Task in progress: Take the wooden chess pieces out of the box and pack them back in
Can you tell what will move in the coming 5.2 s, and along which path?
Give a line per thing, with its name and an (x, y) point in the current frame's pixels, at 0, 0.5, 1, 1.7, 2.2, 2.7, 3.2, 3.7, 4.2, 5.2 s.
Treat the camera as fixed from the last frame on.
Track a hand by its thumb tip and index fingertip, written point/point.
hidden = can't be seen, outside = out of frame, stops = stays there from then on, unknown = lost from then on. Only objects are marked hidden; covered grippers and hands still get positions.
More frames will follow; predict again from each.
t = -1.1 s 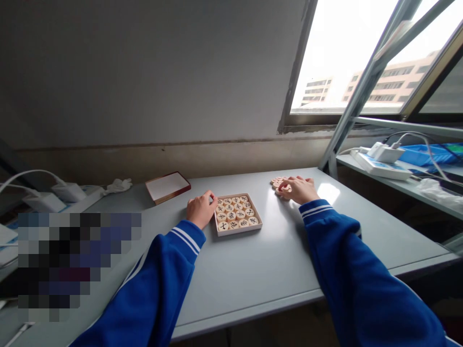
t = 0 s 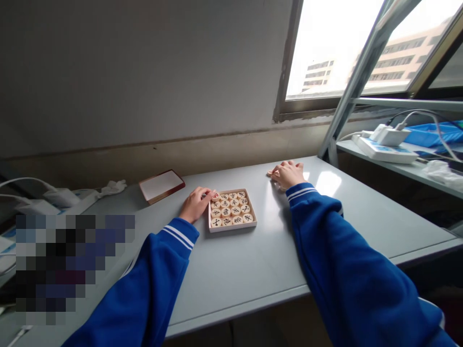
round wooden chess piece, red character: (274, 174) (242, 186) (239, 191) (227, 196) stops
round wooden chess piece, red character: hidden hidden hidden hidden hidden hidden (261, 176) (253, 180) (233, 194) (231, 194)
round wooden chess piece, red character: hidden hidden hidden hidden hidden hidden hidden hidden (263, 174) (240, 193)
left hand: (215, 190)/(214, 195) (211, 191)/(215, 195) (216, 196)/(209, 212) (212, 199)/(212, 210) (212, 201)/(210, 212) (211, 200)/(209, 199) (212, 202)/(209, 199) (212, 201)/(204, 207) (213, 201)/(208, 214) (212, 202)/(209, 204)
right hand: (272, 176)/(275, 175) (241, 184)/(238, 179) (234, 191)/(235, 189) (225, 198)/(231, 193) (230, 195)/(233, 193) unknown

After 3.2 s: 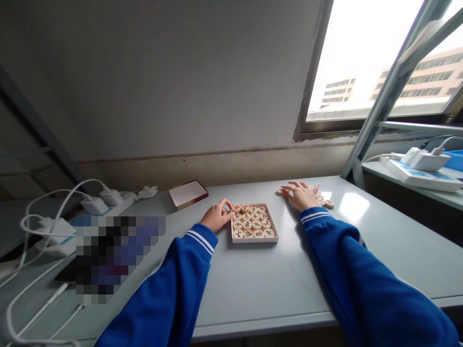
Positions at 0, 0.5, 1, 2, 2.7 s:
round wooden chess piece, red character: (281, 192) (273, 196) (254, 207) stops
round wooden chess piece, red character: hidden hidden (285, 191) (261, 207) (261, 206)
left hand: (234, 213)/(231, 211) (233, 213)/(226, 218) (234, 213)/(229, 225) (234, 213)/(231, 215) (234, 212)/(231, 213)
right hand: (284, 191)/(282, 190) (271, 196)/(273, 194) (255, 209)/(253, 201) (261, 209)/(260, 205) (260, 210)/(259, 201)

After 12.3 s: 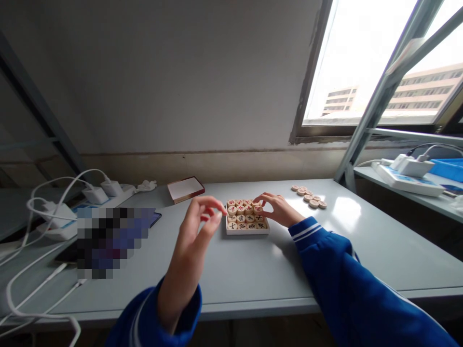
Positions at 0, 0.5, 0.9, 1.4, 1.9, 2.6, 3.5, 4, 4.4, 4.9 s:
round wooden chess piece, red character: hidden hidden (302, 198) (246, 199) (228, 211) stops
round wooden chess piece, red character: hidden hidden hidden hidden hidden hidden hidden hidden (315, 198) (269, 195)
right hand: (258, 211)/(254, 205) (294, 195)/(295, 191) (302, 199)/(299, 194) (251, 204)/(250, 198) (234, 217)/(232, 212) (269, 199)/(270, 197) (244, 216)/(246, 209) (243, 218)/(246, 214) (312, 195)/(319, 193) (270, 197)/(271, 196)

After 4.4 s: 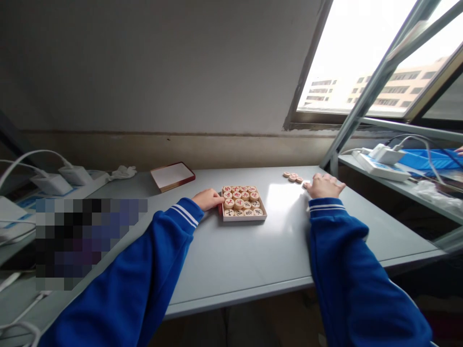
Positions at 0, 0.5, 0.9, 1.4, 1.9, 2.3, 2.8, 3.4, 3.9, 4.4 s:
round wooden chess piece, red character: (307, 185) (266, 183) (248, 197) stops
round wooden chess piece, red character: hidden hidden (306, 182) (306, 182) (299, 188) (257, 193) (255, 195) stops
round wooden chess piece, red character: hidden hidden hidden hidden hidden hidden hidden hidden (287, 174) (270, 180)
right hand: (305, 182)/(310, 180) (268, 184)/(268, 183) (248, 199)/(250, 196) (264, 184)/(264, 184) (298, 185)/(298, 185) (257, 197)/(253, 191) (256, 200)/(254, 193) (255, 200)/(253, 193) (286, 179)/(290, 168) (274, 186)/(270, 178)

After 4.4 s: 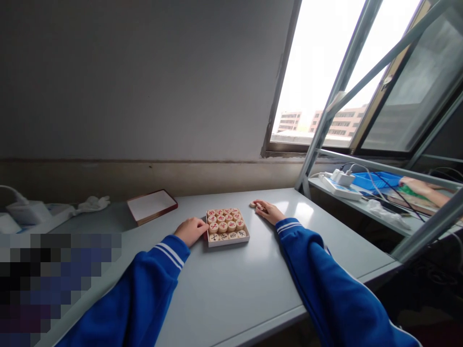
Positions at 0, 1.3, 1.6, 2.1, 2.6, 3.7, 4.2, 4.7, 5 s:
round wooden chess piece, red character: (258, 209) (215, 234) stops
round wooden chess piece, red character: (252, 204) (243, 211) (243, 211) (245, 210) (224, 234) stops
round wooden chess piece, red character: hidden (250, 211) (250, 211) (250, 211) (250, 211) hidden (234, 232) stops
round wooden chess piece, red character: hidden (257, 214) (257, 214) (257, 214) (257, 214) hidden hidden (241, 230) (240, 231)
right hand: (257, 210)/(253, 202) (211, 240)/(213, 235) (216, 233)/(218, 233) (245, 210)/(242, 206) (226, 237)/(222, 229) (249, 211)/(247, 208) (236, 237)/(230, 228) (236, 231)/(240, 231) (235, 233)/(238, 231)

